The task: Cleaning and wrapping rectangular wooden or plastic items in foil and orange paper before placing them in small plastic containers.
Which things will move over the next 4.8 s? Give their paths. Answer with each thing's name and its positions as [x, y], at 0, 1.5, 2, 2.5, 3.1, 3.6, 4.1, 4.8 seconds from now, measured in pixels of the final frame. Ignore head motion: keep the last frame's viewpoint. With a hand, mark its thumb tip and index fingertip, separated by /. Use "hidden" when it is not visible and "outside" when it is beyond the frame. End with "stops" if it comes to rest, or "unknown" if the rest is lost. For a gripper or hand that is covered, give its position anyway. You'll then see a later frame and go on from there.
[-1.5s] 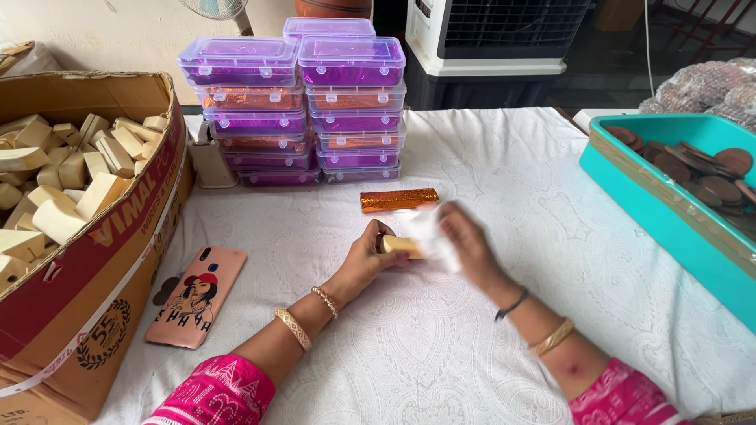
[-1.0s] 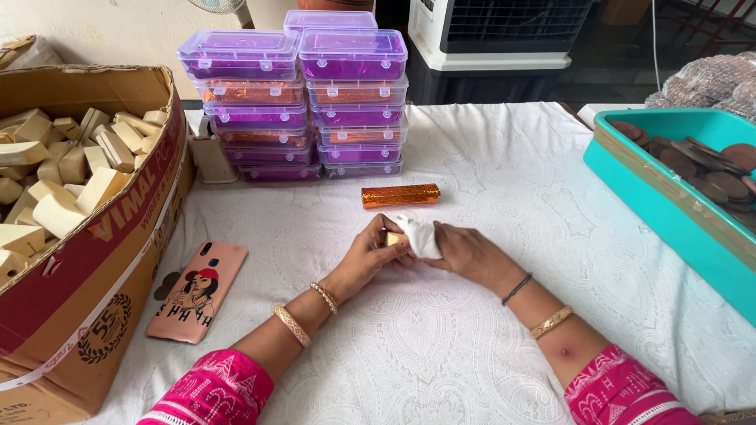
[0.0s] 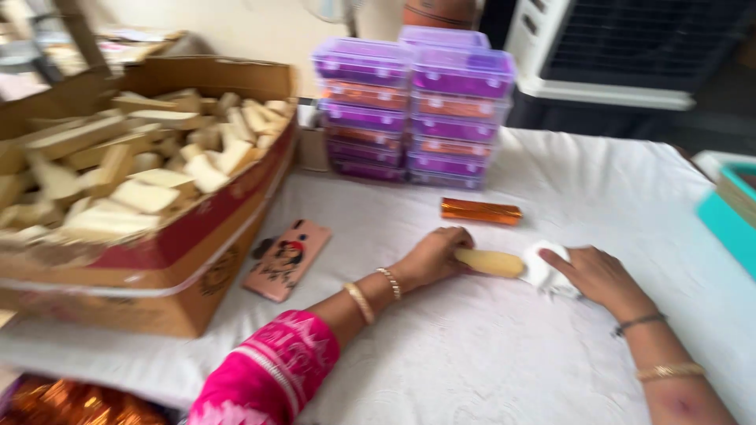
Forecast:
white wiping cloth: [547, 269] [572, 266] [549, 219] [526, 294] [520, 266] [545, 257] [542, 278] [531, 309]
pale wooden block: [489, 262] [503, 262] [503, 262] [503, 262] [503, 262] [503, 262] [506, 260] [528, 283]
pale wooden block: hidden hidden [456, 239] [502, 267] [490, 251] [486, 241] [486, 249] [502, 256]
left hand: [468, 267]/[470, 244] [108, 120]/[94, 113] [435, 248]/[439, 230] [504, 281]/[499, 254] [480, 242]/[472, 232] [466, 241]/[459, 230] [467, 262]/[468, 234] [499, 303]/[516, 268]
right hand: [543, 258]/[551, 260] [567, 262]/[580, 247] [554, 224]/[548, 210] [512, 255]/[513, 286] [506, 264]/[516, 252] [544, 236]/[549, 239] [516, 269]/[517, 247] [498, 280]/[496, 266]

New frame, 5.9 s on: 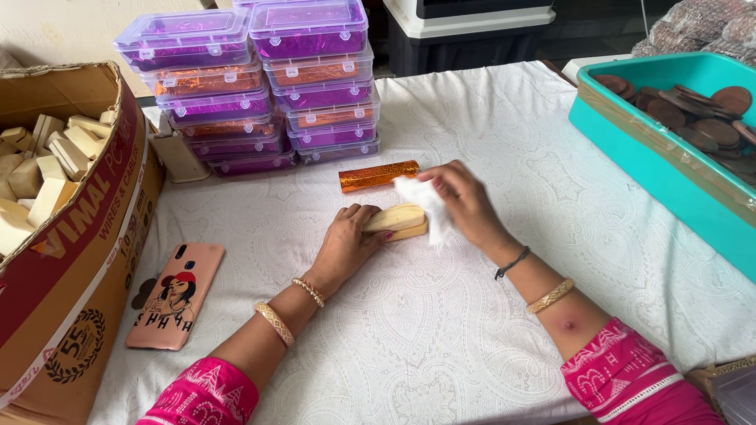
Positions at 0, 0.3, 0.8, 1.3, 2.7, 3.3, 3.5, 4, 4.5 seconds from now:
white wiping cloth: [428, 205] [398, 220] [429, 228] [432, 224] [423, 238] [422, 223] [431, 219] [451, 212] [451, 208]
pale wooden block: [396, 217] [383, 223] [400, 223] [399, 223] [393, 230] [402, 230] [407, 228] [406, 221] [407, 216]
left hand: [387, 240]/[378, 212] [387, 243]/[380, 213] [378, 241]/[388, 216] [392, 253]/[386, 211] [392, 255]/[383, 202] [392, 259]/[392, 213] [393, 256]/[392, 218] [387, 248]/[382, 216] [386, 244]/[383, 214]
right hand: [427, 189]/[419, 182] [401, 245]/[389, 204] [417, 243]/[413, 205] [422, 255]/[420, 210] [404, 236]/[410, 211] [419, 263]/[418, 208] [429, 260]/[427, 206] [436, 235]/[441, 199] [433, 219]/[439, 192]

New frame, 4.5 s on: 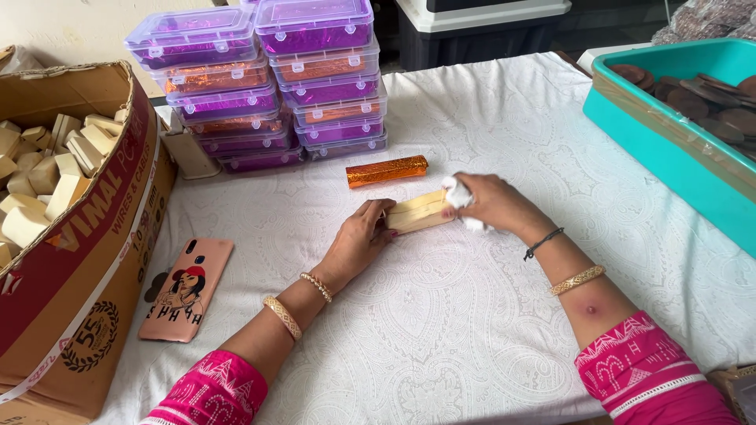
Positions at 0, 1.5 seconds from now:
white wiping cloth: [462, 199] [427, 222]
pale wooden block: [422, 221] [473, 194]
pale wooden block: [417, 207] [465, 184]
left hand: [395, 234]/[393, 204] [406, 236]/[418, 219]
right hand: [443, 210]/[449, 184] [442, 213]/[422, 191]

